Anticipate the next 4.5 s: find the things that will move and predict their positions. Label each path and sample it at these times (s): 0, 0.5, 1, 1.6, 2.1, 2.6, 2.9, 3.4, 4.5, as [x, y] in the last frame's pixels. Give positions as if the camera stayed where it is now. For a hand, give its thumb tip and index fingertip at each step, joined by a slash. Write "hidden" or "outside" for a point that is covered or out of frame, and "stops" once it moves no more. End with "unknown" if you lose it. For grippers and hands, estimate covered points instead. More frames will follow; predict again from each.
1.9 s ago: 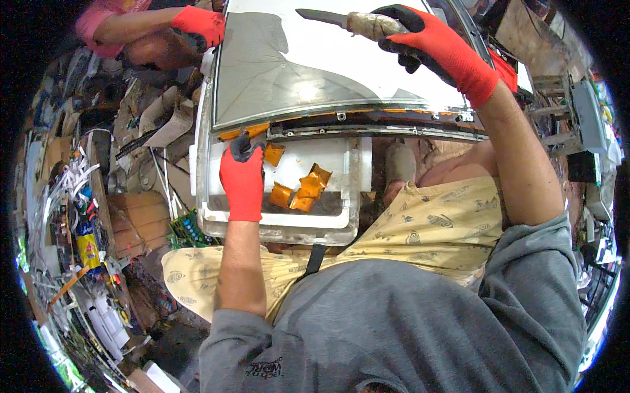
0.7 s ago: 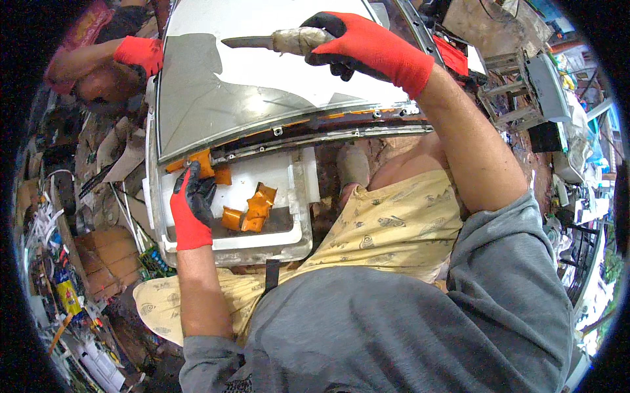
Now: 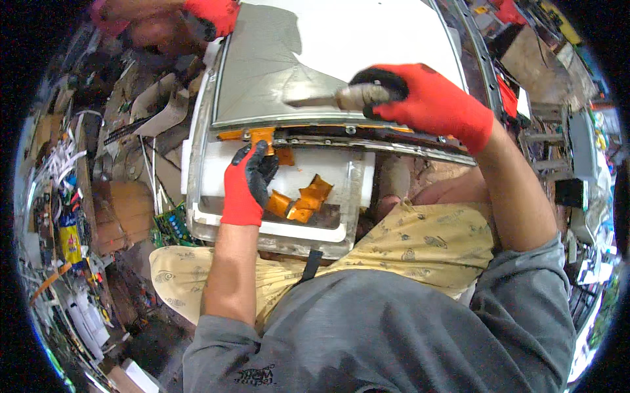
knife with cloth-wrapped handle: [345, 98] [326, 130] [319, 121] [318, 119] [317, 121] [334, 113] [340, 117] [328, 100] [281, 108]
left hand: [258, 144]/[259, 142] [266, 144]/[271, 146] [263, 144]/[266, 143] [266, 145]/[268, 144] [266, 142]/[269, 141] [268, 144]/[268, 142] [265, 142]/[265, 140] [262, 143]/[258, 140] [274, 137]/[268, 135]
right hand: [379, 111]/[368, 89] [363, 141]/[339, 115] [347, 125]/[334, 105] [348, 123]/[332, 103] [349, 126]/[332, 99] [367, 120]/[349, 97] [372, 126]/[358, 104] [363, 109]/[345, 87] [319, 112]/[287, 94]

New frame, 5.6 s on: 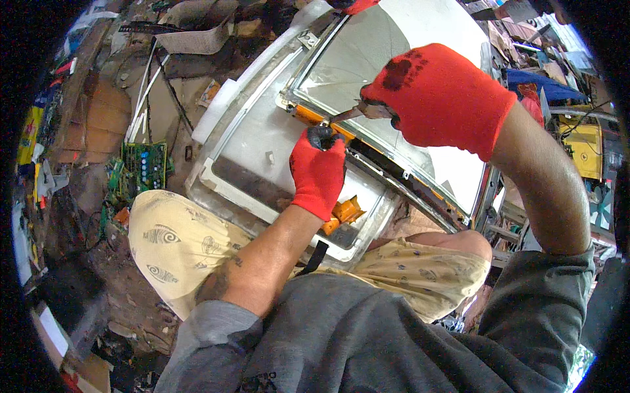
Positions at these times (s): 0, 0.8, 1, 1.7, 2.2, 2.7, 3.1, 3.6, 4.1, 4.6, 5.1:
knife with cloth-wrapped handle: [366, 109] [395, 139] [384, 138] [350, 117] [350, 118] [347, 118] [345, 119] [347, 119] [346, 120] [346, 123] [350, 121]
left hand: [339, 140]/[334, 137] [312, 127]/[289, 115] [312, 124]/[292, 111] [302, 119]/[293, 112] [295, 122]/[288, 113] [296, 123]/[292, 113] [295, 121]/[291, 111] [294, 122]/[290, 112] [290, 120]/[286, 109] [291, 120]/[287, 109] [299, 119]/[296, 109]
right hand: [402, 110]/[390, 94] [407, 170]/[409, 137] [398, 168]/[400, 131] [375, 139]/[366, 106] [374, 140]/[364, 110] [373, 140]/[364, 113] [370, 143]/[360, 116] [373, 141]/[362, 117] [365, 141]/[355, 114] [364, 146]/[356, 114] [375, 138]/[368, 119]

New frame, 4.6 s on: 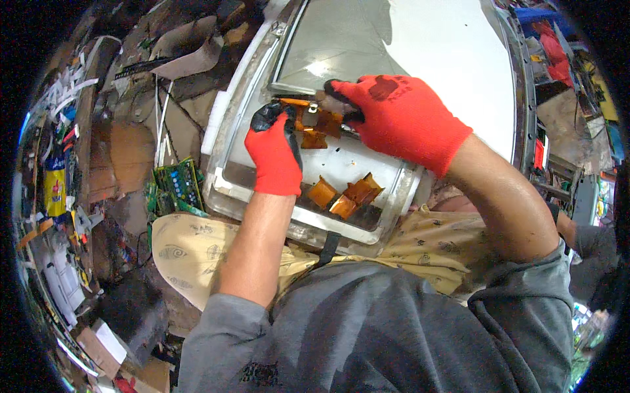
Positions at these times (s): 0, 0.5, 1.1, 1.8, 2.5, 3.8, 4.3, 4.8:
knife with cloth-wrapped handle: [330, 101] [332, 98] [324, 100] [327, 99] [331, 102] [426, 110] [423, 123] [416, 132]
left hand: [285, 111]/[279, 102] [293, 109]/[288, 99] [288, 108]/[282, 100] [285, 109]/[285, 99] [290, 109]/[283, 103] [295, 112]/[276, 109] [324, 123]/[320, 122] [328, 122]/[326, 122]
right hand: [357, 120]/[338, 89] [363, 109]/[352, 90] [357, 111]/[347, 95] [362, 115]/[340, 86] [366, 118]/[349, 88] [449, 141]/[448, 106] [453, 148]/[442, 115] [450, 151]/[440, 119]

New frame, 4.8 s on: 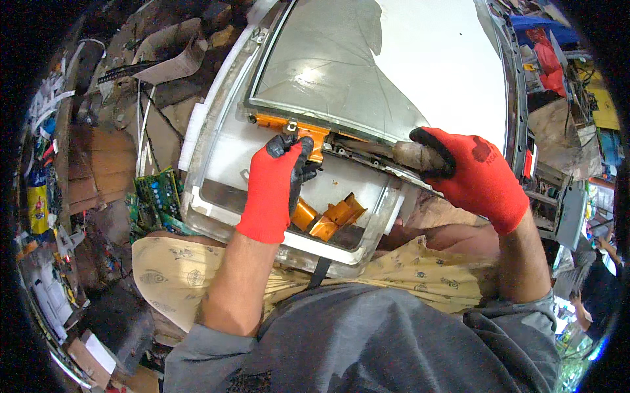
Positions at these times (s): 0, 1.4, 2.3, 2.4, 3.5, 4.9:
knife with cloth-wrapped handle: [401, 152] [374, 114] [392, 105] [393, 103] [405, 111] [395, 115]
right hand: [436, 173]/[427, 139] [423, 111]/[411, 82] [383, 123]/[376, 114] [384, 125]/[376, 118] [387, 126]/[375, 119] [399, 104]/[382, 102]

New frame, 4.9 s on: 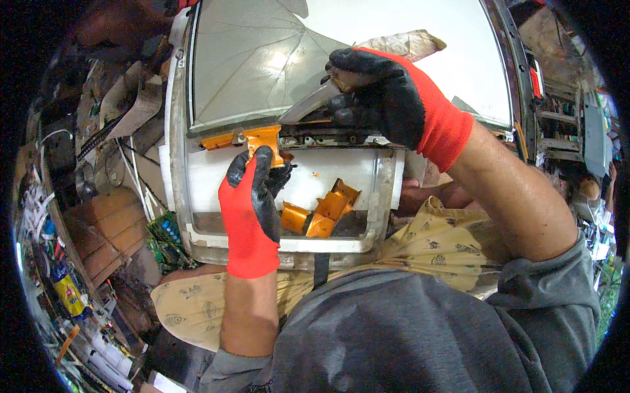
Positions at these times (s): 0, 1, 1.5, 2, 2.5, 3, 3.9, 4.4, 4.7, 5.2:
knife with cloth-wrapped handle: [349, 77] [331, 76] [327, 76] [321, 76] [312, 69] [353, 34] [296, 69] [271, 140] [324, 70] [368, 65]
glass shard with orange flex tabs: [246, 116] [243, 116] [243, 116] [243, 115] [231, 119] [243, 118] [233, 104] [218, 173] [258, 165] [279, 161]
left hand: [260, 151]/[267, 153] [264, 144]/[274, 140] [267, 142]/[273, 138] [264, 142]/[272, 137] [251, 143]/[259, 138] [259, 147]/[270, 143] [189, 135]/[210, 127] [214, 160]/[251, 152] [132, 218]/[161, 190] [200, 183]/[204, 157]
right hand: [347, 63]/[329, 67] [316, 108]/[310, 91] [309, 114]/[306, 93] [298, 116]/[298, 94] [285, 104]/[290, 79] [326, 60]/[331, 45] [295, 108]/[273, 58] [280, 173]/[278, 145] [314, 115]/[310, 90] [339, 102]/[319, 93]

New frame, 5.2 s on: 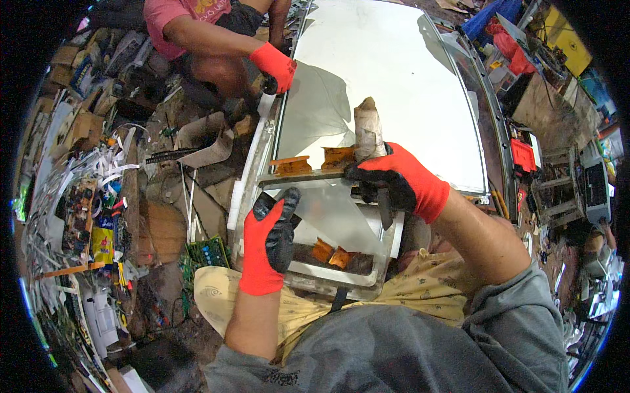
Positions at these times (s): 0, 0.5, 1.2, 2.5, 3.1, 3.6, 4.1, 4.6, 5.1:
knife with cloth-wrapped handle: [371, 152] [370, 160] [363, 165] [398, 212] [378, 236] [366, 241] [364, 241] [361, 238] [359, 238]
glass shard with orange flex tabs: [325, 196] [318, 218] [314, 219] [296, 213] [306, 228] [317, 232] [322, 233] stops
left hand: [283, 195]/[284, 186] [290, 204]/[289, 191] [290, 208]/[289, 193] [280, 198]/[276, 191] [292, 209]/[288, 205] [305, 219]/[302, 213] [312, 220]/[308, 214] [315, 221]/[311, 216] [316, 222]/[313, 217]
right hand: [357, 167]/[350, 165] [351, 176]/[348, 174] [348, 183]/[350, 191] [435, 236]/[393, 197] [393, 268]/[392, 218] [384, 269]/[378, 229] [382, 270]/[376, 228] [379, 267]/[370, 231] [377, 267]/[370, 231]

